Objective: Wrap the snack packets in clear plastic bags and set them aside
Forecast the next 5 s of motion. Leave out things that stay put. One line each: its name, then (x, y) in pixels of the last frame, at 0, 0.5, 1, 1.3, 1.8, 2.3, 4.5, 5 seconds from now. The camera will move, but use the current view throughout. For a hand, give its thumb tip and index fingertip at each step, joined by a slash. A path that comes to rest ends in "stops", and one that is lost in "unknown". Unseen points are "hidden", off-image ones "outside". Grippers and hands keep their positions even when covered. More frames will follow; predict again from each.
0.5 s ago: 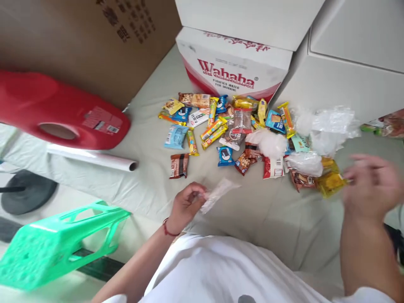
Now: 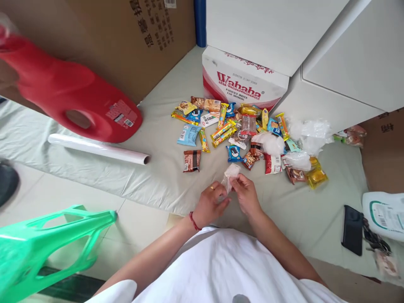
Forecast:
clear plastic wrap sheet: (230, 176) (225, 184) (235, 184) (237, 184) (233, 191) (238, 194) (244, 193) (235, 194)
left hand: (230, 197)/(224, 198) (223, 181)/(220, 183) (223, 175)/(218, 175) (227, 172)/(221, 174) (219, 169)/(214, 173) (215, 169)/(210, 171) (211, 169)/(205, 173) (216, 164)/(210, 169)
right hand: (230, 178)/(231, 186) (231, 181)/(229, 187) (246, 181)/(244, 186) (249, 179)/(244, 174) (256, 170)/(251, 169) (269, 182)/(268, 184) (278, 187)/(281, 190) (252, 201)/(248, 197)

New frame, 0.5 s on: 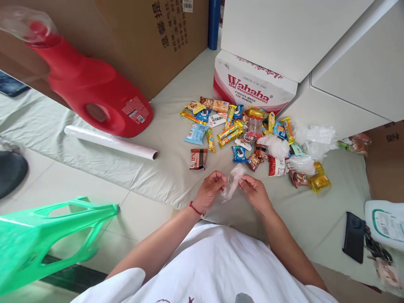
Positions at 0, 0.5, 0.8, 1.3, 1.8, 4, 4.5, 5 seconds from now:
clear plastic wrap sheet: (233, 182) (243, 183) (245, 183) (240, 189) (244, 193) (250, 193) (241, 193) (252, 192)
left hand: (230, 179)/(227, 181) (231, 173)/(225, 173) (234, 171)/(228, 173) (227, 168)/(221, 172) (222, 167)/(217, 169) (218, 167)/(212, 171) (224, 163)/(217, 168) (226, 164)/(221, 168)
right hand: (237, 180)/(235, 186) (252, 182)/(249, 186) (256, 179)/(250, 174) (262, 171)/(257, 170) (274, 184)/(273, 186) (283, 189)/(285, 193) (257, 201)/(253, 197) (288, 205)/(282, 209)

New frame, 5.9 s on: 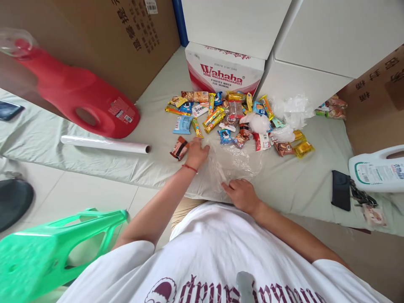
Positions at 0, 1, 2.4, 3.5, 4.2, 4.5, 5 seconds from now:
clear plastic wrap sheet: (232, 167) (237, 174) (234, 173) stops
brown snack packet: (240, 141) (240, 141) (261, 151) (234, 167) stops
brown snack packet with black stripe: (245, 130) (245, 130) (245, 130) (245, 130) (239, 139) (247, 145) (235, 164)
right hand: (229, 189)/(223, 185) (256, 170)/(254, 166) (262, 155)/(253, 149) (238, 154)/(242, 154) (247, 143)/(236, 134) (248, 154)/(241, 138) (237, 200)/(235, 179)

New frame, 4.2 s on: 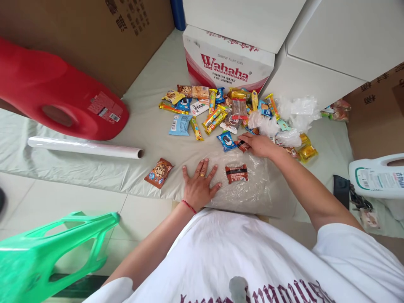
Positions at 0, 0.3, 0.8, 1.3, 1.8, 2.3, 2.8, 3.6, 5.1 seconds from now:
clear plastic wrap sheet: (243, 183) (243, 183) (243, 183) (236, 176) (239, 175) (237, 170) (242, 168) (244, 172) (229, 166)
brown snack packet: (237, 173) (237, 173) (237, 173) (237, 173) (237, 173) (236, 170) (238, 173) (238, 175) (229, 164)
brown snack packet with black stripe: (244, 143) (257, 153) (240, 172) (240, 172) (240, 172) (239, 169) (240, 171) (239, 173) (230, 162)
left hand: (220, 183)/(218, 166) (220, 183)/(218, 165) (211, 182)/(212, 166) (203, 178)/(206, 166) (230, 195)/(235, 183) (204, 162)/(201, 168) (235, 176)/(240, 168) (234, 173)/(240, 169) (210, 157)/(205, 160)
right hand: (251, 147)/(240, 136) (255, 162)/(248, 143) (243, 211)/(240, 188) (252, 168)/(247, 169) (245, 164)/(246, 169) (245, 163)/(246, 166) (244, 164)/(241, 151) (231, 151)/(232, 151) (224, 174)/(218, 171)

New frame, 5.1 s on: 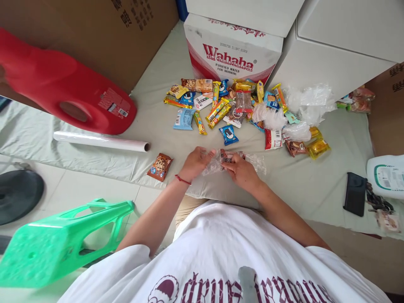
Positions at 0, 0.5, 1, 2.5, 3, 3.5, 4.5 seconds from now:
clear plastic wrap sheet: (230, 161) (241, 155) (245, 160) (362, 137) hidden hidden (372, 102)
brown snack packet: (232, 158) (238, 153) (240, 156) (362, 137) hidden hidden (372, 102)
brown snack packet with black stripe: (232, 157) (238, 151) (241, 154) (362, 136) hidden hidden (372, 102)
brown cookie packet: (160, 167) (160, 167) (160, 167) (160, 167) (160, 167) (169, 165) (215, 127)
clear plastic wrap sheet: (259, 113) (259, 113) (259, 113) (259, 113) (259, 113) (259, 113) (262, 100)
left hand: (211, 151)/(208, 154) (234, 155)/(237, 152) (238, 161)/(231, 143) (198, 175)/(200, 169) (171, 184)/(166, 182) (174, 170)/(166, 165) (200, 179)/(204, 179)
right hand: (226, 168)/(220, 166) (235, 179)/(225, 170) (250, 167)/(251, 166) (374, 131)/(372, 132) unknown

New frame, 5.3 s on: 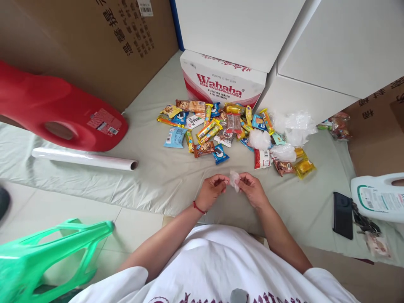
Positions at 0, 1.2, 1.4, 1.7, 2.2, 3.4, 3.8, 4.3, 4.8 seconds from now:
clear plastic wrap sheet: (234, 180) (224, 178) (220, 176) (227, 177) (227, 177) (230, 182) (233, 178) (227, 171) (230, 185)
left hand: (230, 181)/(229, 182) (223, 184)/(218, 183) (220, 185)/(216, 184) (220, 183)/(216, 182) (217, 176)/(212, 177) (216, 186)/(213, 193) (222, 182)/(221, 183) (214, 176)/(211, 179) (198, 169)/(196, 173)
right hand: (236, 181)/(237, 181) (238, 176)/(239, 178) (238, 176)/(238, 177) (233, 180)/(236, 182) (233, 180)/(233, 179) (241, 175)/(242, 175) (244, 173)/(245, 173) (241, 178)/(241, 178) (264, 188)/(265, 190)

